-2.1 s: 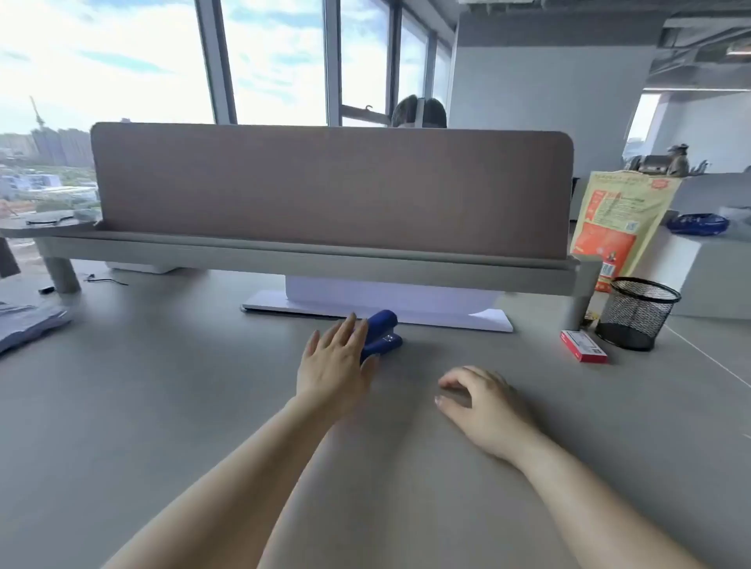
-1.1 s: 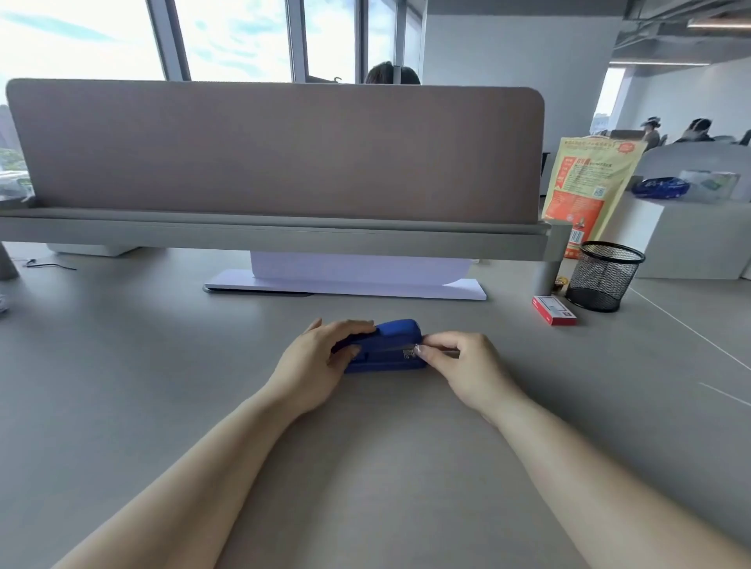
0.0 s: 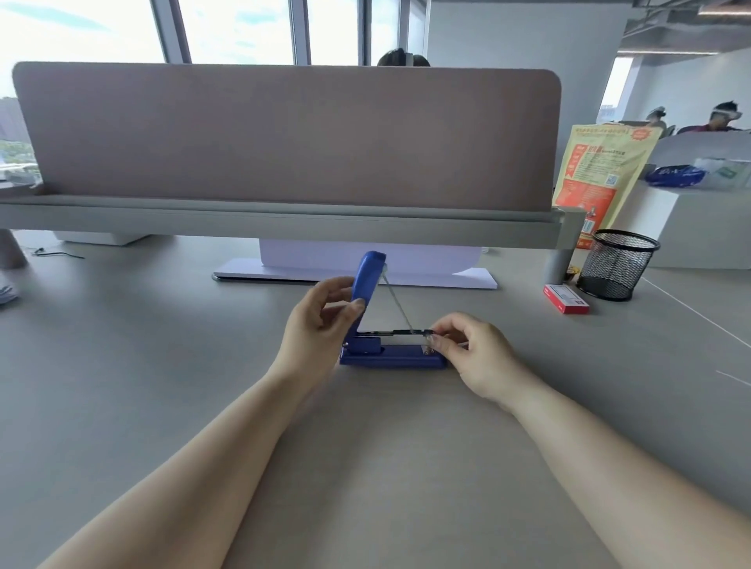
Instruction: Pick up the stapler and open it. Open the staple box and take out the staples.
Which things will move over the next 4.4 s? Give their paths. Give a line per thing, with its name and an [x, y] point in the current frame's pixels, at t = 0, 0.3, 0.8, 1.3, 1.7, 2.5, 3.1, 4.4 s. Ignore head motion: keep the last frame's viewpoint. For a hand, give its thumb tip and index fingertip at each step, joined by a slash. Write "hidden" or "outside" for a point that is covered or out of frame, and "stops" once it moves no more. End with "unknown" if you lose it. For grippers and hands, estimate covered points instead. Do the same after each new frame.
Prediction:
blue stapler: [381, 338] [374, 342] [364, 343] stops
red and white staple box: [566, 299] [566, 299] [566, 299] [566, 299] [566, 299] [580, 331] [603, 401] [609, 413]
left hand: [358, 299]/[360, 280] [337, 304]/[328, 258] [314, 334]/[282, 307] [314, 343]/[285, 330] [429, 297]/[418, 276] [559, 370]/[532, 338] [580, 415]/[561, 364] [593, 423]/[581, 401]
right hand: [429, 335]/[427, 338] [435, 335]/[433, 338] [440, 336]/[439, 336] [439, 338]/[436, 335] [553, 342]/[560, 329] [580, 361]/[570, 337] [624, 421]/[624, 384] [650, 438]/[648, 399]

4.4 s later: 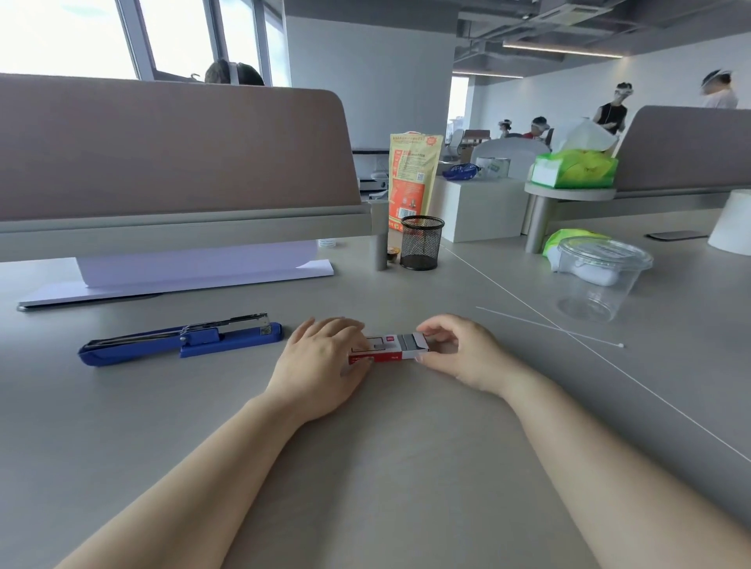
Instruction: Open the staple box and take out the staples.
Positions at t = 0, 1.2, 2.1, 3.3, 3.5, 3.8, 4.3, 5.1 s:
silver strip of staples: hidden hidden [431, 319] [433, 357] [432, 359] [432, 360] hidden hidden
left hand: [371, 356]/[370, 344] [366, 354]/[378, 340] [367, 353]/[380, 339] [365, 355]/[376, 337] [366, 354]/[374, 335] [365, 353]/[370, 338] [365, 353]/[369, 337] [367, 351]/[370, 319]
right hand: [417, 359]/[415, 332] [413, 337]/[404, 335] [439, 308]/[436, 297] [429, 339]/[409, 339] [416, 344]/[413, 339] [415, 335]/[411, 341] [406, 334]/[404, 334] [396, 340]/[404, 325]

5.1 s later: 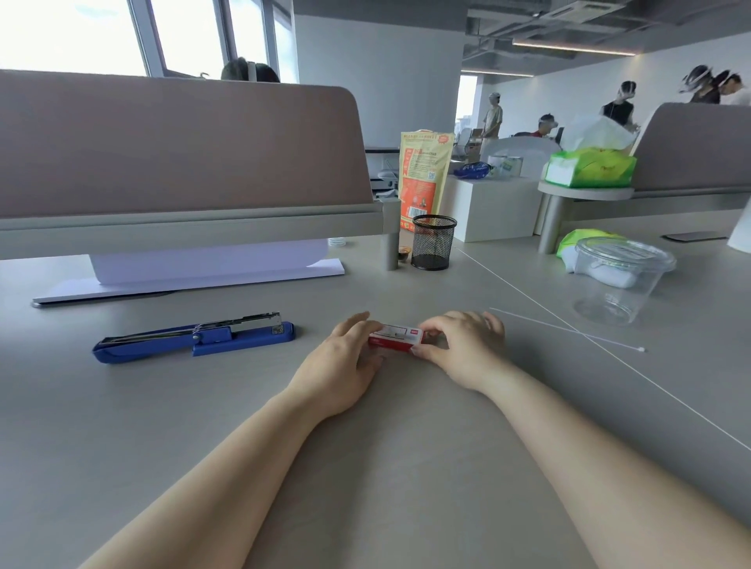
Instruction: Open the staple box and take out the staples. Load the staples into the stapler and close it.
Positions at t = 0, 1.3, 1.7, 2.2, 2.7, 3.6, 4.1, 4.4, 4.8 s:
blue stapler: [195, 339] [195, 339] [199, 349] [199, 350] [201, 351] [204, 355] [197, 356] [204, 350] [228, 344]
left hand: [380, 352]/[384, 319] [190, 348]/[176, 317] [197, 342]/[196, 316] [205, 355]/[204, 335] [205, 355]/[206, 335] [194, 342]/[201, 325] [156, 333]/[88, 325] [179, 319]/[119, 259] [225, 368]/[227, 316]
right hand: [410, 342]/[417, 326] [276, 320]/[267, 315] [272, 327]/[264, 320] [259, 335]/[253, 325] [258, 341]/[253, 327] [271, 338]/[273, 322] [266, 346]/[278, 337] [270, 337]/[268, 333] [297, 314]/[278, 300]

